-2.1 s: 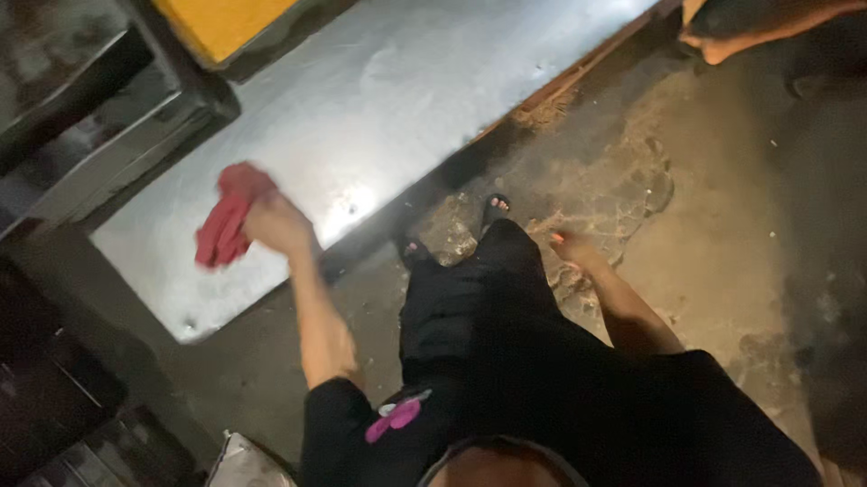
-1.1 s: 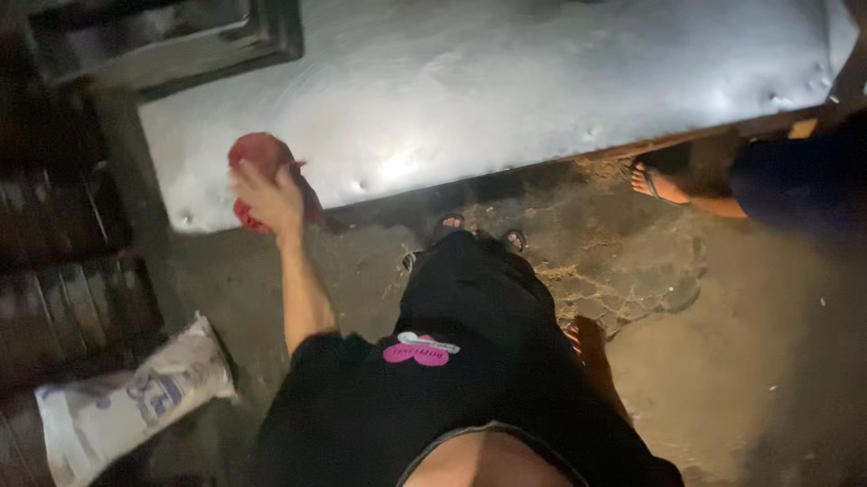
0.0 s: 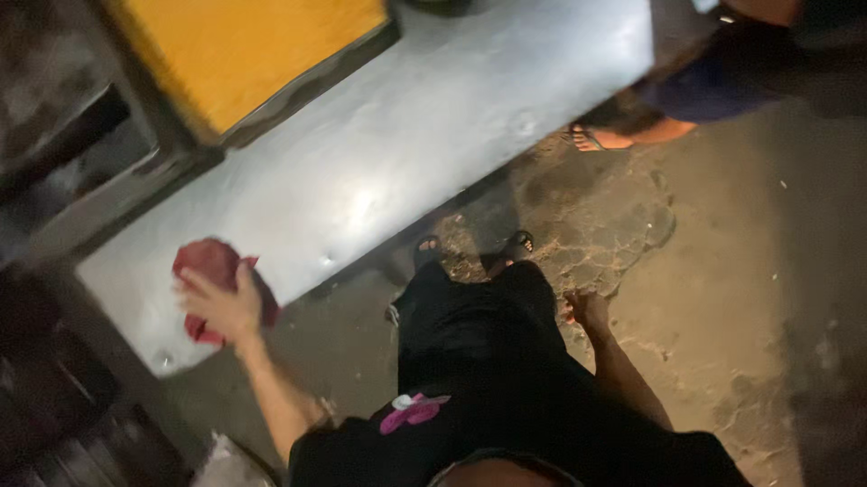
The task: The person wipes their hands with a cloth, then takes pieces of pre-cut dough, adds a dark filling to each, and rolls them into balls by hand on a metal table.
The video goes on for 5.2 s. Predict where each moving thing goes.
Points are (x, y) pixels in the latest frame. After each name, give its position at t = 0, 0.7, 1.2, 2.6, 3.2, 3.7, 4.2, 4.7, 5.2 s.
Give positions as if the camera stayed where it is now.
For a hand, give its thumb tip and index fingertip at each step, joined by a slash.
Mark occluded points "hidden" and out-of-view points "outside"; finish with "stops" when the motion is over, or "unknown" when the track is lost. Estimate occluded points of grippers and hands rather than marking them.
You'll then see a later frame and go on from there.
red cloth: (217, 284) hidden hidden hidden (670, 57) hidden hidden hidden hidden
left hand: (246, 264)/(179, 269) (475, 137)/(453, 131) (611, 34)/(597, 41) (747, 100)/(744, 87) outside outside outside outside outside
right hand: (563, 290)/(560, 270) (696, 308)/(687, 303) (682, 290)/(671, 302) (833, 222)/(827, 223) outside outside outside outside unknown

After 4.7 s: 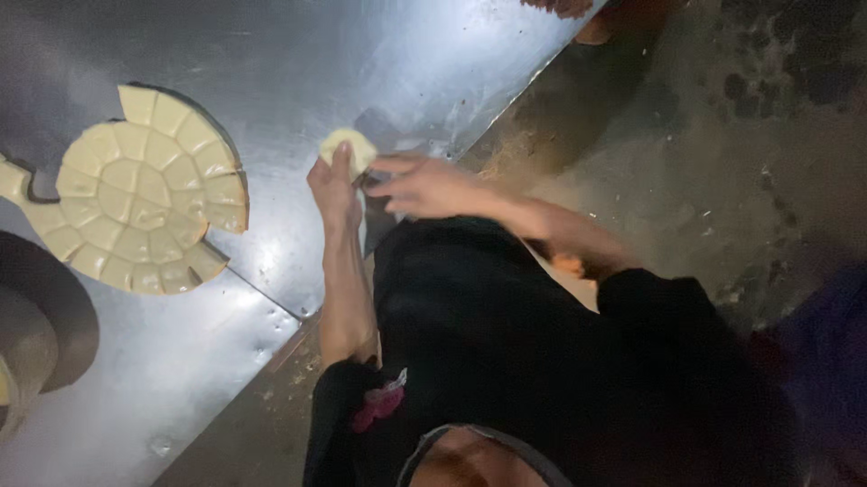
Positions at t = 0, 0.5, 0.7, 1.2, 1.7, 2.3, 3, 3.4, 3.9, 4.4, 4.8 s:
pale dough piece: (348, 149) (324, 212) (346, 167) (328, 230) (307, 176) (362, 85) (382, 105) (375, 143) (355, 186) (310, 240) (324, 236)
small lump of dark filling: hidden hidden hidden hidden hidden hidden hidden hidden hidden (542, 58) (521, 71)
left hand: (342, 147)/(346, 138) (319, 211)/(319, 208) (344, 169)/(346, 163) (321, 219)/(327, 220) (301, 163)/(309, 166) (363, 83)/(372, 81) (383, 96)/(383, 97) (374, 132)/(363, 125) (351, 185)/(343, 174) (304, 243)/(301, 229) (318, 239)/(318, 227)

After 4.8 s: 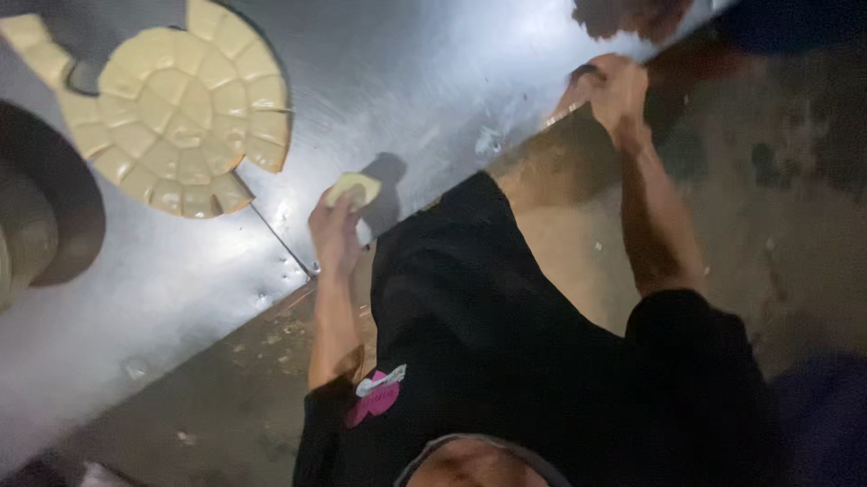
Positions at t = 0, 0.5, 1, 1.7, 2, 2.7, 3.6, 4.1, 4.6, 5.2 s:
pale dough piece: (354, 189) (403, 90) (341, 140) (262, 202) (273, 164) (217, 204) (171, 222) (286, 200) (376, 157) (386, 163)
pale dough piece: (267, 153) (267, 153) (267, 153) (267, 153) (267, 153) (267, 153) (267, 153) (267, 153) (274, 223) (282, 300)
small lump of dark filling: (585, 73) (413, 112) (340, 155) (285, 159) (254, 162) hidden hidden hidden hidden hidden
left hand: (348, 191)/(349, 179) (396, 98)/(397, 80) (351, 146)/(327, 119) (208, 198)/(264, 178) (207, 175)/(250, 134) (159, 204)/(207, 174) (111, 238)/(143, 195) (250, 189)/(296, 171) unknown
right hand: (578, 73)/(579, 59) (430, 110)/(408, 87) (362, 160)/(347, 149) (267, 223)/(245, 217) (274, 160)/(265, 144) (201, 236)/(185, 232) (165, 255)/(143, 253) (288, 228)/(275, 221) (384, 160)/(387, 158) (376, 164)/(342, 124)

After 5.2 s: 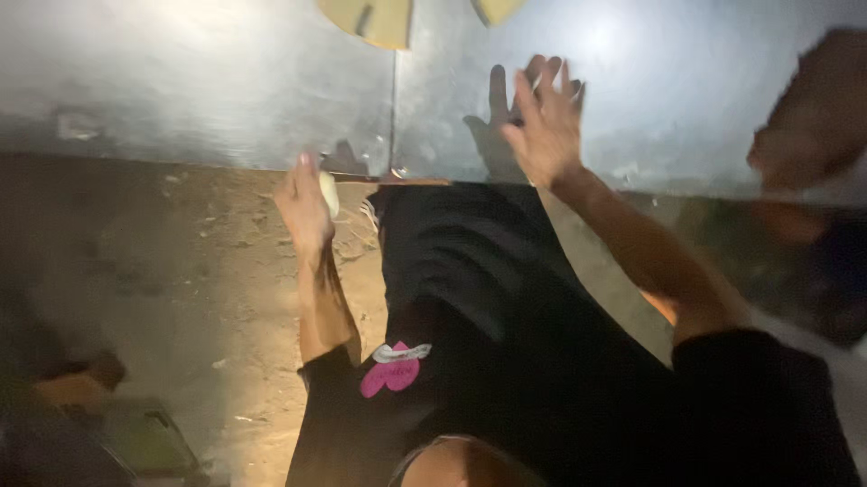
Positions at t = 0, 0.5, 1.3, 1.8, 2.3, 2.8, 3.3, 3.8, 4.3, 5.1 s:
pale dough piece: (542, 155) (542, 164) (296, 60) stops
pale dough piece: (327, 195) (268, 221) (312, 295) (669, 171) (603, 139) (508, 144) (574, 150) (587, 129) (671, 197) (430, 249)
small lump of dark filling: hidden hidden hidden hidden hidden hidden (525, 101) (540, 85) hidden hidden
left hand: (301, 155)/(319, 172) (305, 179)/(294, 162) (386, 125)/(398, 125) (557, 111)/(563, 99) (517, 107)/(515, 93) (440, 117)/(442, 99) (504, 93)/(518, 86) (526, 87)/(535, 69) (552, 142)/(552, 109) (388, 107)/(440, 102)
right hand: (503, 128)/(515, 70) (533, 167)/(520, 149) (402, 164)/(409, 152) (559, 175)/(559, 156) (706, 190)/(734, 180) (731, 156)/(732, 154) (536, 129)/(545, 106) (565, 81)/(560, 61) (572, 147)/(577, 137) (429, 165)/(422, 153)

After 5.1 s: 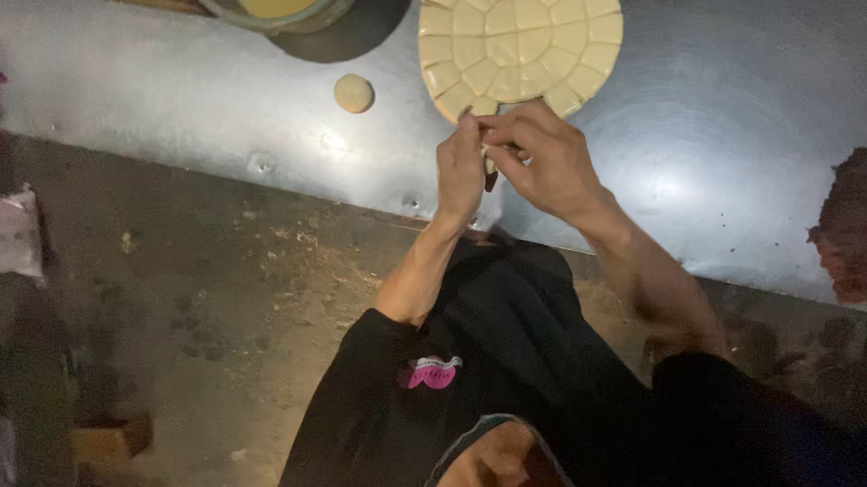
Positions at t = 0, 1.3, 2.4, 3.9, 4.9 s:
pale dough piece: (488, 162) (583, 220) (470, 183) (345, 124) (345, 124)
pale dough piece: (482, 106) hidden (377, 241) (478, 176) (498, 175)
left hand: (464, 118)/(503, 127) (486, 127)/(486, 119) (374, 237)/(373, 228) (482, 172)/(481, 169) (494, 170)/(495, 161)
right hand: (491, 150)/(487, 132) (580, 188)/(590, 157) (463, 193)/(459, 173) (705, 216)/(713, 207) (795, 238)/(809, 228)

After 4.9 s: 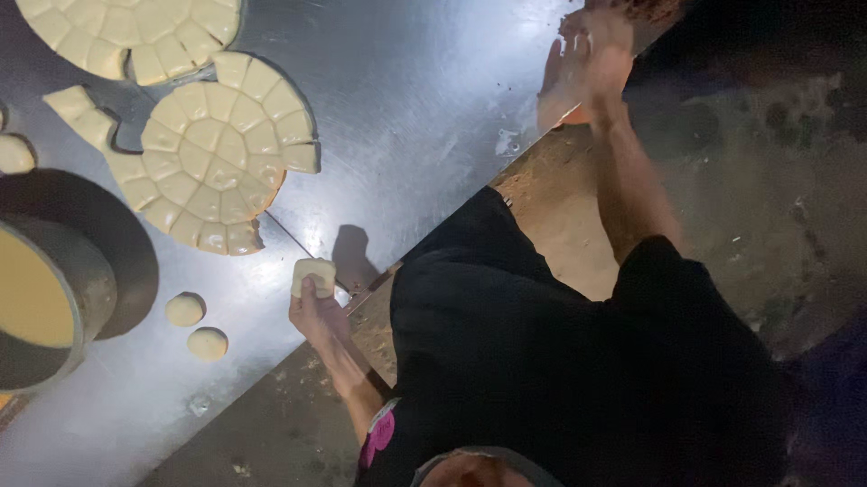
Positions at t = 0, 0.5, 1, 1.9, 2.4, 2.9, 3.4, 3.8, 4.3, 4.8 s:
pale dough piece: (314, 277) (334, 251) (353, 220) (333, 184) (287, 256) (261, 260) (253, 246) (255, 261) (406, 225) hidden
pale dough piece: (242, 238) (242, 238) (242, 238) (242, 238) (242, 238) (242, 238) (242, 238) (242, 238) (267, 258) (290, 277)
left hand: (306, 280)/(304, 267) (331, 252)/(326, 241) (348, 218)/(346, 206) (320, 192)/(325, 172) (309, 267)/(275, 245) (219, 248)/(272, 227) (205, 243)/(256, 217) (234, 253)/(273, 232) (247, 233)/(238, 252) (295, 282)/(279, 280)

